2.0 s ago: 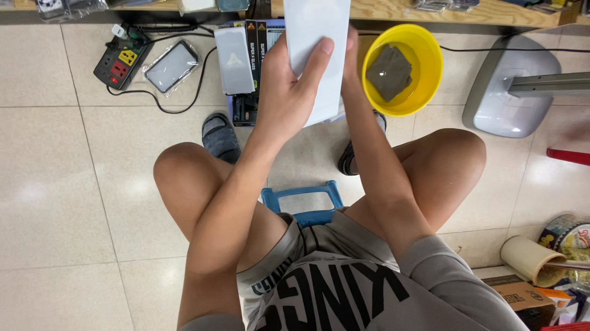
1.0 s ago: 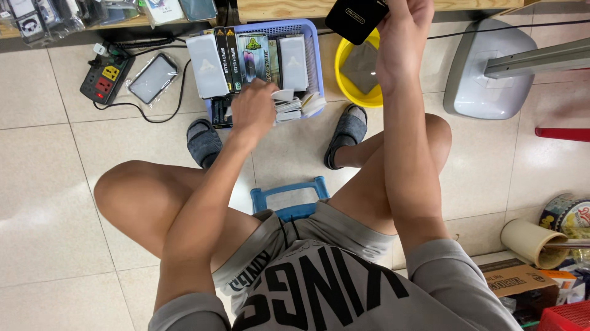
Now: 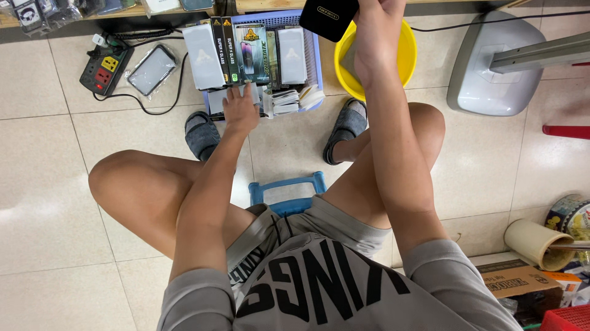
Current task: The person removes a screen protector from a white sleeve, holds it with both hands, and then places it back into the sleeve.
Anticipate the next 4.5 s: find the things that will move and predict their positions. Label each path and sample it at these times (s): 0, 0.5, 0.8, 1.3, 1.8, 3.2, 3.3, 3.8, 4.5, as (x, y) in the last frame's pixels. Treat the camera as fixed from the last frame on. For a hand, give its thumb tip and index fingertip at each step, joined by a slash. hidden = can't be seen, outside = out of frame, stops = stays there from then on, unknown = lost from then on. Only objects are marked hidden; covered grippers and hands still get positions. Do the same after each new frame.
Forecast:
black screen protector with gold logo: (329, 14) (297, 22) (297, 22) (299, 22) (303, 15) (302, 29) (304, 32) (309, 37) (295, 25)
left hand: (258, 106)/(250, 86) (260, 40)/(315, 43) (264, 37)/(319, 40) (271, 27)/(307, 23) (279, 29)/(305, 19) (270, 22)/(314, 17) (274, 26)/(317, 21) (282, 30)/(326, 30) (265, 17)/(311, 16)
right hand: outside (301, 3)/outside outside (308, 14)/outside (273, 90)/outside (297, 46)/outside (307, 26)/outside outside/(372, 8) (315, 37)/outside

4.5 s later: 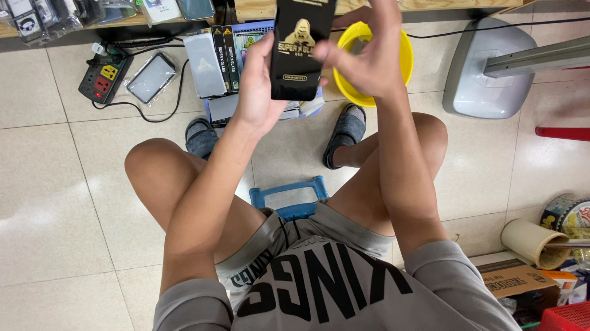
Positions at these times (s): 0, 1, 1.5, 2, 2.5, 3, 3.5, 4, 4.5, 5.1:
black screen protector with gold logo: (301, 41) (312, 50) (316, 51) (325, 55) (332, 53) (332, 52) (333, 54) (339, 52) (345, 55) (338, 72)
left hand: (271, 35)/(315, 33) (286, 45)/(330, 41) (296, 49)/(328, 37) (326, 70)/(326, 38) (341, 103)/(331, 37) (333, 90)/(326, 35) (337, 93)/(334, 45) (332, 97)/(338, 52) (336, 103)/(340, 53) (331, 86)/(351, 62)
right hand: (320, 53)/outside outside/(369, 15) outside/(359, 17) (322, 29)/(342, 22) (351, 13)/(358, 9) (311, 100)/outside (335, 40)/(364, 4) (360, 2)/(371, 10) (372, 1)/(371, 5) (341, 10)/(332, 27)

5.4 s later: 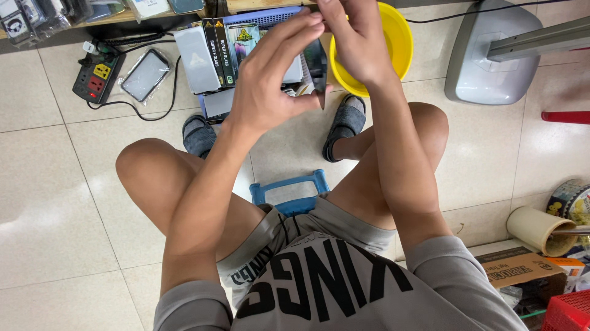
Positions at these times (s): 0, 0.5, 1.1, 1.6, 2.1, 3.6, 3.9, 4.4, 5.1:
black screen protector with gold logo: (317, 57) (301, 54) (303, 54) (310, 56) (262, 19) (272, 39) (271, 44) (285, 51) (304, 62)
left hand: (335, 82)/(320, 29) (327, 76)/(297, 17) (303, 86)/(306, 23) (321, 78)/(314, 29) (298, 37)/(241, 5) (258, 25)/(276, 30) (257, 23)/(276, 35) (268, 30)/(290, 25) (291, 42)/(310, 37)
right hand: outside/(315, 13) (299, 100)/(290, 22) (302, 73)/(297, 32) (311, 38)/(305, 39) (337, 3)/(324, 20) (277, 72)/(293, 77) (270, 89)/(285, 100) (279, 76)/(293, 93) (299, 66)/(316, 73)

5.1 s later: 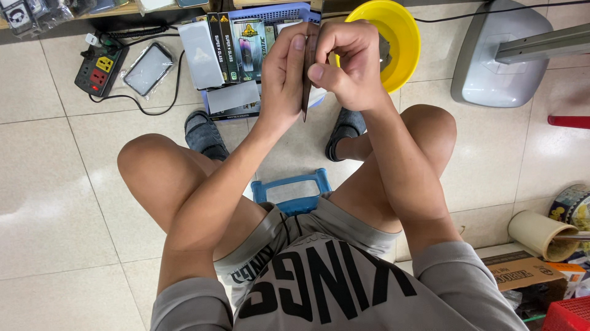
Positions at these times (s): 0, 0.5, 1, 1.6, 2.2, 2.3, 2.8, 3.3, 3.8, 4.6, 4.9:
black screen protector with gold logo: (311, 61) (316, 61) (324, 61) (329, 49) (319, 40) (319, 40) (323, 41) (314, 50) (305, 44) stops
left hand: (299, 40)/(318, 35) (301, 44)/(320, 34) (307, 50)/(324, 40) (338, 87)/(320, 26) (325, 80)/(306, 15) (326, 80)/(306, 14) (326, 80)/(308, 14) (296, 65)/(331, 51) (273, 30)/(337, 30) (274, 39)/(330, 37) (273, 40)/(328, 37)
right hand: (306, 64)/(323, 72) (322, 47)/(332, 49) (345, 34)/outside (341, 33)/(343, 6) (346, 57)/(334, 14) (349, 57)/(336, 17) (347, 49)/(340, 24) (331, 17)/(324, 4) (355, 1)/(352, 11) (375, 13)/(337, 17) (381, 25)/(343, 15)

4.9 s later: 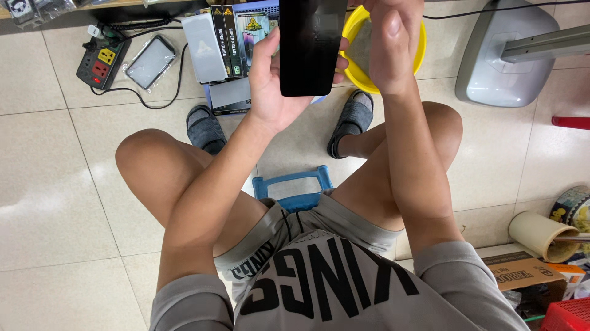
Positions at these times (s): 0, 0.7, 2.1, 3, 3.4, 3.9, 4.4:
black screen protector with gold logo: (311, 37) (310, 41) (321, 46) (332, 37) (334, 39) (317, 24) (317, 31)
left hand: (278, 33)/(334, 31) (278, 30)/(335, 26) (290, 40)/(342, 45) (312, 40)/(315, 6) (294, 31)/(360, 50) (284, 24)/(334, 21) (289, 41)/(330, 27)
right hand: (390, 18)/(350, 9) (373, 7)/outside outside/(388, 11) outside outside outside (346, 18)/outside

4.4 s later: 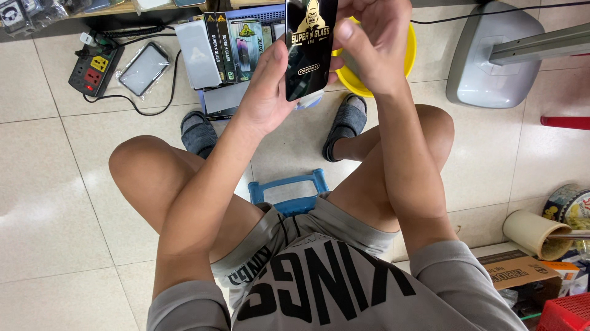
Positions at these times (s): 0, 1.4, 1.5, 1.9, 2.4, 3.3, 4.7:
black screen protector with gold logo: (310, 39) (328, 52) (327, 52) (319, 49) (323, 49) (331, 54) (363, 22)
left hand: (283, 48)/(322, 34) (301, 60)/(338, 50) (300, 60)/(338, 49) (289, 49)/(341, 45) (304, 55)/(331, 33) (317, 75)/(340, 42) (337, 80)/(323, 42)
right hand: (338, 26)/(336, 7) outside/(383, 23) outside/(383, 12) outside/(366, 7) outside/(352, 19) outside/(363, 19) outside/(347, 2)

